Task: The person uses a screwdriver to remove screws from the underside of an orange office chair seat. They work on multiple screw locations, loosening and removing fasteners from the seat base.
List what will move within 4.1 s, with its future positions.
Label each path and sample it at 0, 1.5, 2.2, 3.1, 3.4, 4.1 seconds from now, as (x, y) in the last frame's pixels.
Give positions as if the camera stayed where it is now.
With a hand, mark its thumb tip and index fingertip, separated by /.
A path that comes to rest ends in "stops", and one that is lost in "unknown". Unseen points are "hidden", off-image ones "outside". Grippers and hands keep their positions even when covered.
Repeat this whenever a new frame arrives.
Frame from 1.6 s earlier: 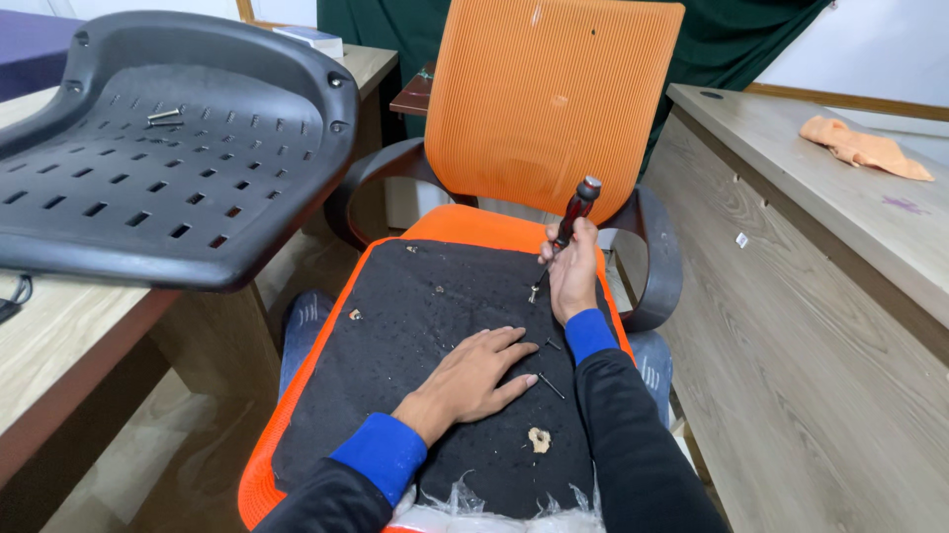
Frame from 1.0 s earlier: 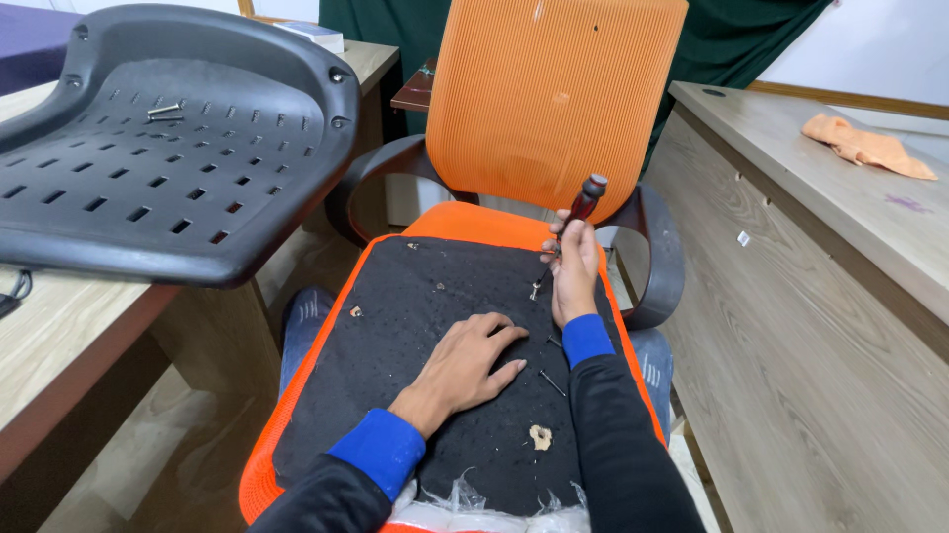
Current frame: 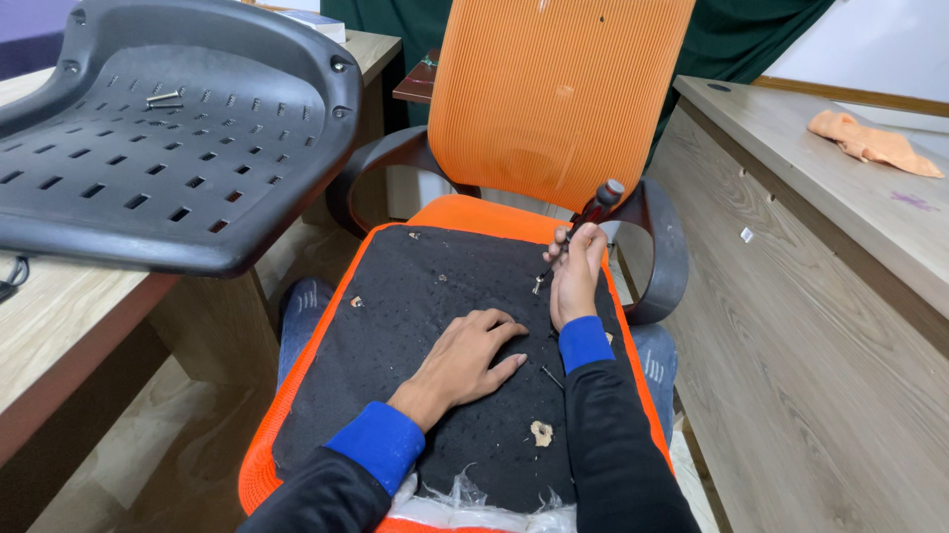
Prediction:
right hand: (593, 226)/(575, 228) (588, 227)/(571, 225) (603, 228)/(581, 227) (593, 228)/(565, 228) (584, 224)/(570, 220) (579, 212)/(559, 208)

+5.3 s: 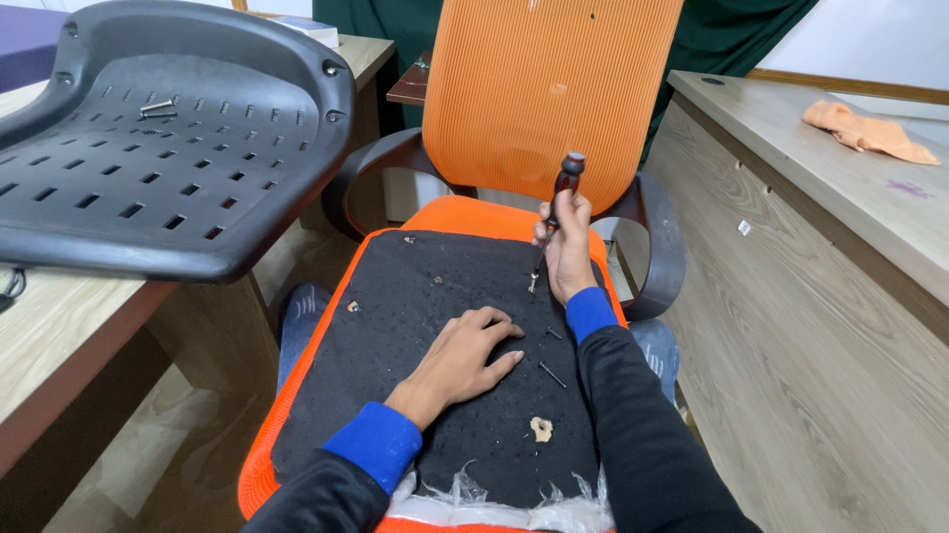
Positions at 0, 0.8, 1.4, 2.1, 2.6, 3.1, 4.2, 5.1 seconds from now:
red and black screwdriver: (556, 212) (572, 214) (546, 210) (554, 211) (548, 212) (556, 211) (555, 211) (604, 242)
right hand: (572, 195)/(559, 198) (593, 196)/(573, 205) (562, 192)/(539, 201) (574, 192)/(546, 203) (572, 191)/(537, 207) (580, 194)/(550, 207) (583, 191)/(545, 203) (624, 220)/(600, 223)

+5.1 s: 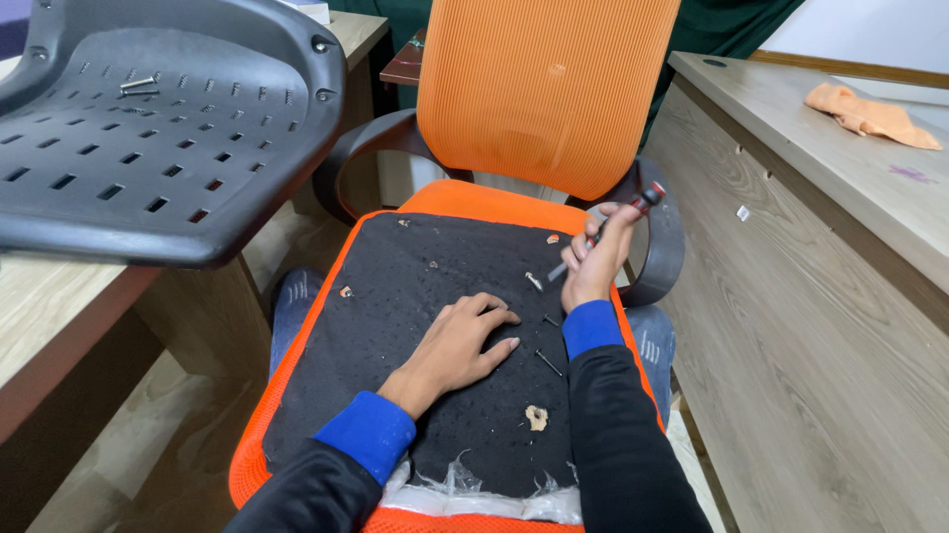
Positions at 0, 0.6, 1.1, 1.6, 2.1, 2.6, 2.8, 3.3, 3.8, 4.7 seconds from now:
red and black screwdriver: (605, 231) (570, 247) (547, 247) (548, 250) (548, 271) (534, 238) (506, 207) (456, 194) (459, 211) (463, 210)
long silver screw: (534, 281) (524, 313) (498, 314) (490, 317) (479, 322) stops
short dark screw: (550, 320) (540, 312) (510, 312) (505, 318) (500, 323) (500, 323) (500, 323) hidden hidden hidden
left hand: (513, 346)/(514, 322) (514, 345)/(512, 312) (512, 324)/(506, 309) (504, 320)/(498, 312) (441, 294)/(404, 257) (392, 302)/(357, 268) (390, 305)/(355, 271) (420, 305)/(393, 270) (434, 314)/(413, 276) (437, 313)/(414, 275)
right hand: (626, 209)/(602, 212) (587, 215)/(569, 230) (577, 216)/(552, 225) (589, 221)/(559, 230) (576, 251)/(553, 248) (558, 213)/(536, 206) (513, 190)/(501, 181) (449, 196)/(476, 155) (454, 215)/(483, 154) (455, 208)/(490, 155)

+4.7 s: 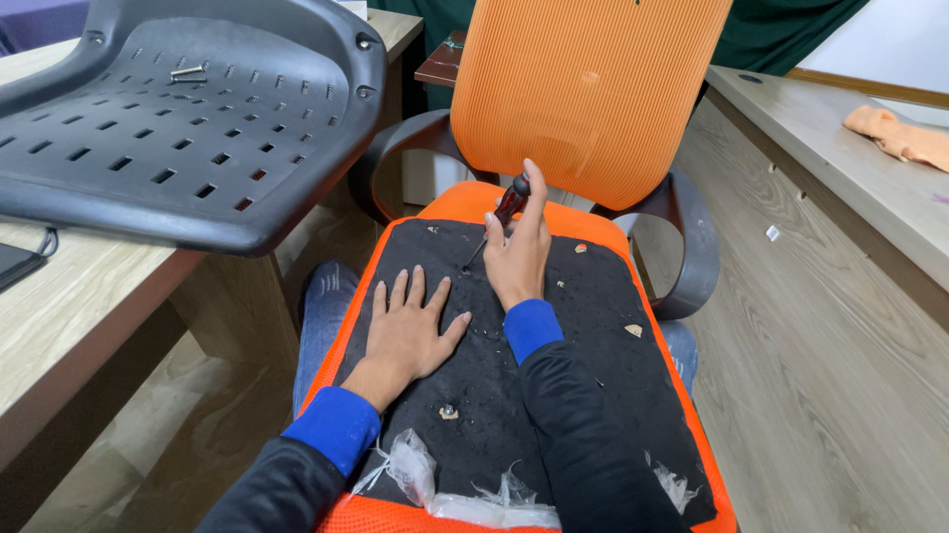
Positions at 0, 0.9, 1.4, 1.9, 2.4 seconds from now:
red and black screwdriver: (500, 218) (533, 236) (517, 225) (511, 224) (495, 223)
right hand: (491, 215)/(532, 164) (533, 228)/(599, 204) (511, 223)/(566, 174) (503, 224)/(553, 174) (495, 210)/(517, 175)

